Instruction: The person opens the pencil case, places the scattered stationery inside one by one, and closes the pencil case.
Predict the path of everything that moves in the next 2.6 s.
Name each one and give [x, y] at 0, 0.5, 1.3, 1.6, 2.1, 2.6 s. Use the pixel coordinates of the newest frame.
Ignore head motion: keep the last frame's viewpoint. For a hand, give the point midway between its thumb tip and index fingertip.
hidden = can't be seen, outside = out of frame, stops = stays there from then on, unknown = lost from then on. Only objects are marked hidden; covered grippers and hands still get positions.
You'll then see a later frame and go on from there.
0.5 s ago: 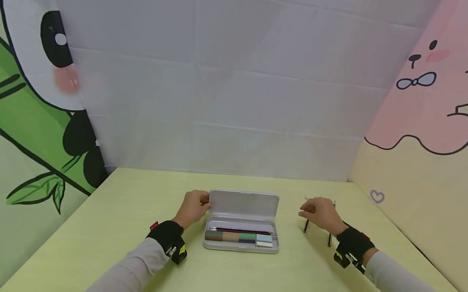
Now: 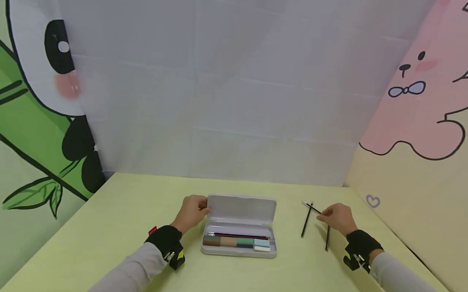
black striped pencil: [328, 229] [327, 230] [327, 218] [323, 208] [298, 199] [285, 194]
right hand: [311, 216] [322, 226] [320, 217] [315, 208] [296, 200] [276, 199]

